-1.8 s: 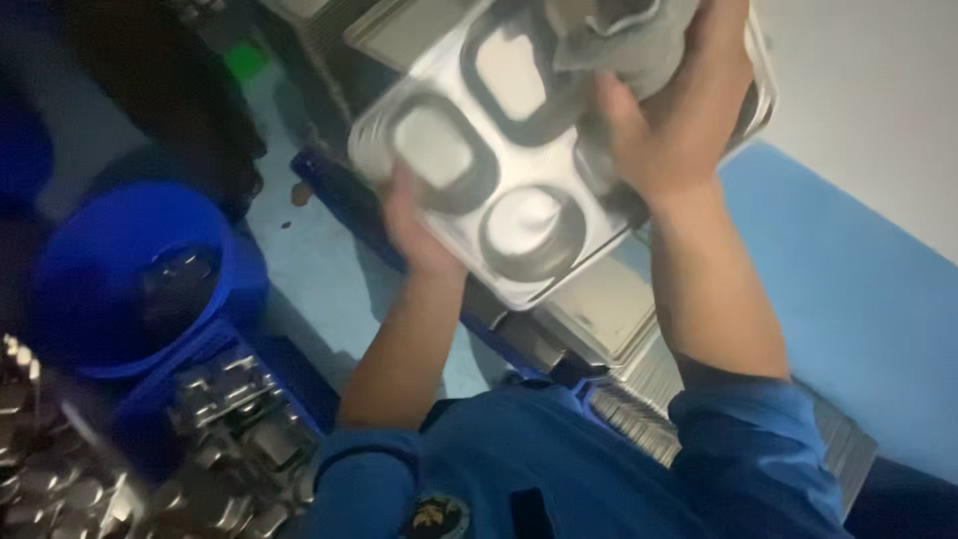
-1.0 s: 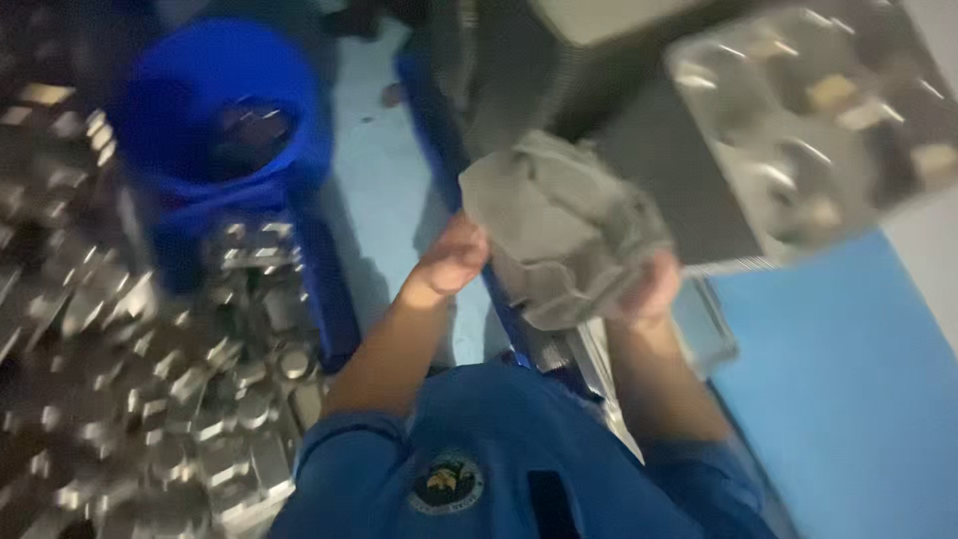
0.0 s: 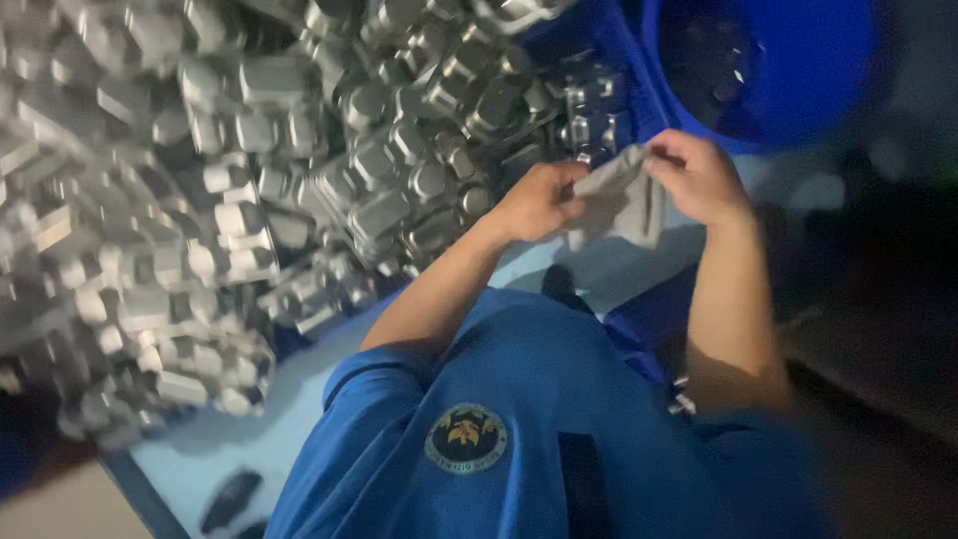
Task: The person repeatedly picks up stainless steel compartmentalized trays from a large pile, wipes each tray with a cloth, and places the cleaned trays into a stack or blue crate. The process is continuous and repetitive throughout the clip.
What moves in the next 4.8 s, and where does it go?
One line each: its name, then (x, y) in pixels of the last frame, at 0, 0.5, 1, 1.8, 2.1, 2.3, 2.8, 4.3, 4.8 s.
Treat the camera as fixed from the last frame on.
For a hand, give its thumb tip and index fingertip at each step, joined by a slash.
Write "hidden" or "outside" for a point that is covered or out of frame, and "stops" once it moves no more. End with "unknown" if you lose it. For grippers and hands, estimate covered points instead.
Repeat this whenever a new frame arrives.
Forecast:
grey wiping cloth: (617, 198) (516, 155) (492, 167) (498, 138) (486, 114) (451, 98) (411, 79) outside (436, 40)
steel compartment tray: (392, 187) (392, 187) (382, 124) (394, 110) (356, 41) outside outside (459, 105) (424, 64)
left hand: (584, 203)/(590, 182) (548, 191)/(541, 154) (383, 167)/(380, 175) (349, 142)/(373, 155) (284, 110)/(324, 131) (221, 79)/(272, 99) (134, 75)/(200, 99) (409, 108)/(435, 84) (417, 139)/(423, 57)
right hand: (647, 169)/(637, 157) (549, 139)/(529, 146) (512, 143)/(501, 144) (529, 124)/(518, 122) (513, 88)/(495, 83) (480, 37)/(450, 35) outside/(409, 7) outside (438, 77)/(448, 21)

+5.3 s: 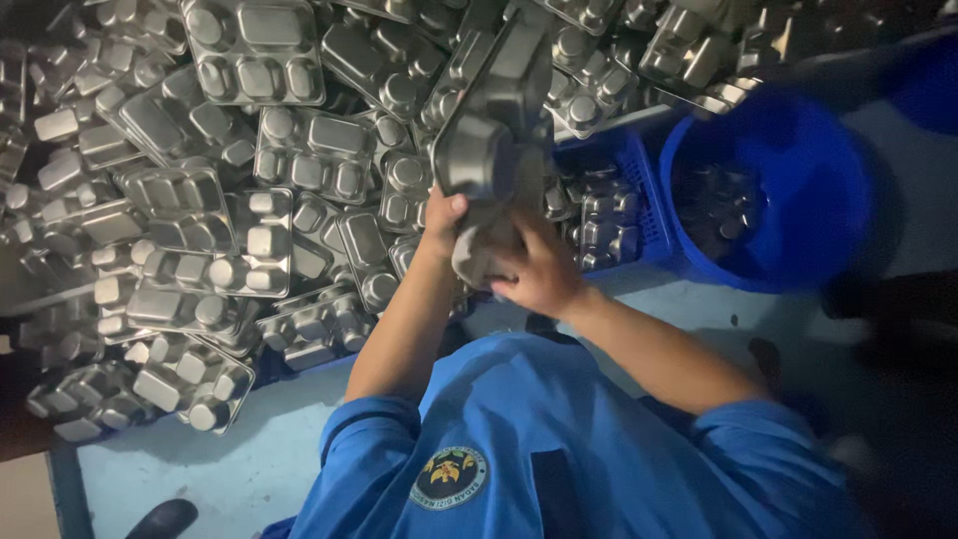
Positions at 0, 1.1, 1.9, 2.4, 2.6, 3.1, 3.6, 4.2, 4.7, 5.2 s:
grey wiping cloth: (491, 247) (535, 182) (581, 136) (668, 129) (613, 91) (562, 85) (604, 187) (579, 274) (606, 203) (538, 200)
steel compartment tray: (494, 127) (461, 128) (476, 152) (490, 163) (527, 157) (546, 205) (476, 169) (520, 113) (517, 113) (525, 112)
left hand: (464, 201)/(478, 149) (415, 201)/(438, 150) (392, 199)/(424, 148) (420, 217)/(444, 156) (479, 248)/(502, 169) (474, 330)/(514, 220) (379, 241)/(417, 178) (517, 276)/(564, 207) (428, 199)/(442, 161) (458, 208)/(442, 137)
right hand: (492, 285)/(485, 238) (509, 198)/(538, 153) (567, 171)/(602, 115) (718, 123)/(672, 96) (649, 122)/(601, 92) (623, 80)/(587, 75) (619, 135)/(575, 121) (597, 178)/(551, 155) (576, 180)/(581, 169) (498, 229)/(498, 213)

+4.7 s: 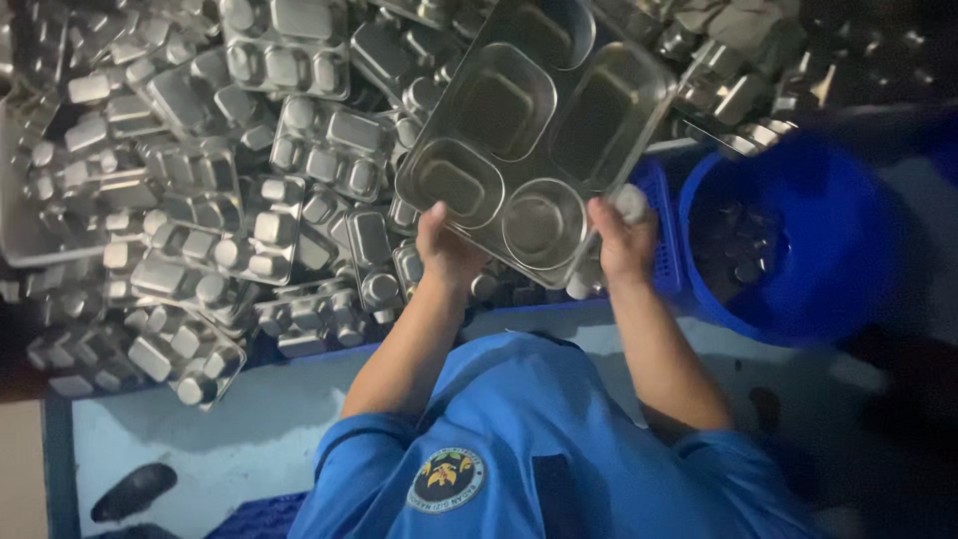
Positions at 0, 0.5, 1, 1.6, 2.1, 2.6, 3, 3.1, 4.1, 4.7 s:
grey wiping cloth: (617, 225) (550, 217) (667, 93) (545, 208) (584, 173) (565, 179) (519, 208) (517, 220) (526, 304) outside
steel compartment tray: (536, 132) (545, 130) (516, 129) (500, 163) (526, 208) (514, 217) (497, 201) (501, 197) (557, 301) (707, 518)
left hand: (443, 209)/(459, 172) (472, 219)/(462, 150) (416, 220)/(424, 156) (419, 223)/(427, 178) (464, 253)/(474, 186) (474, 249)/(474, 189) (487, 249)/(469, 197) (486, 251)/(472, 201) (473, 273)/(510, 234) (585, 367)/(646, 362)
right hand: (589, 201)/(594, 190) (508, 242)/(510, 227) (616, 137)/(666, 96) (552, 184)/(555, 183) (563, 183)/(571, 156) (500, 223)/(510, 188) (494, 257)/(480, 222) (460, 266)/(475, 240) (548, 329)/(584, 299) outside

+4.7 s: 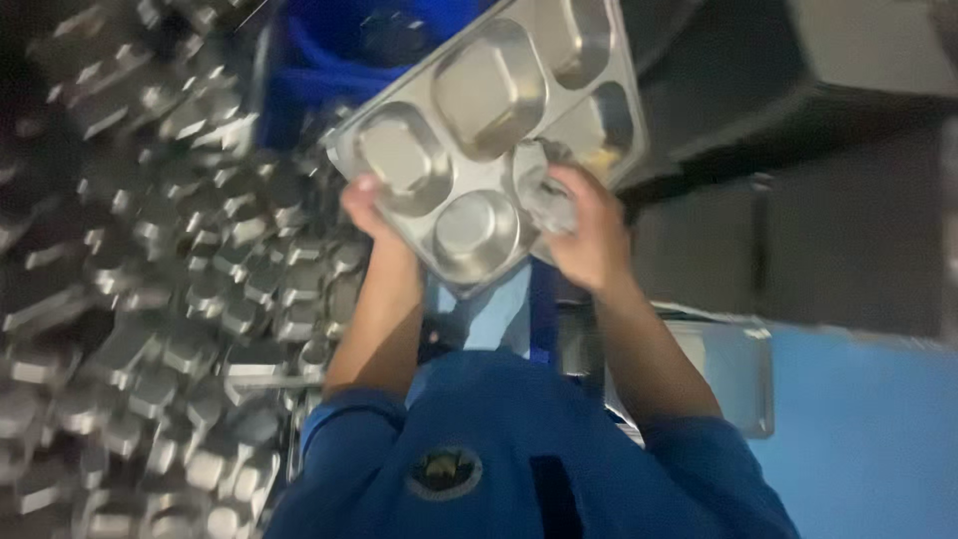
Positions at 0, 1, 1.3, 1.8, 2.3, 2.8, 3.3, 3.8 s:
grey wiping cloth: (545, 187) (728, 233) (460, 213) (288, 211) (195, 136) (181, 70) (218, 143) (230, 109)
steel compartment tray: (491, 138) (878, 223) hidden hidden hidden hidden hidden hidden
left hand: (361, 172)/(395, 115) (662, 227)/(668, 197) (430, 201)/(442, 200) (261, 204)/(261, 181) (120, 144)/(117, 129) (184, 140)/(180, 139) (214, 143)/(201, 149) (184, 140)/(183, 141)
right hand: (551, 219)/(554, 165) (774, 266)/(817, 230) (507, 209)/(506, 176) (321, 197)/(311, 174) (245, 81)/(232, 60) (168, 12)/(172, 5) (205, 104)/(213, 124) (231, 88)/(231, 100)

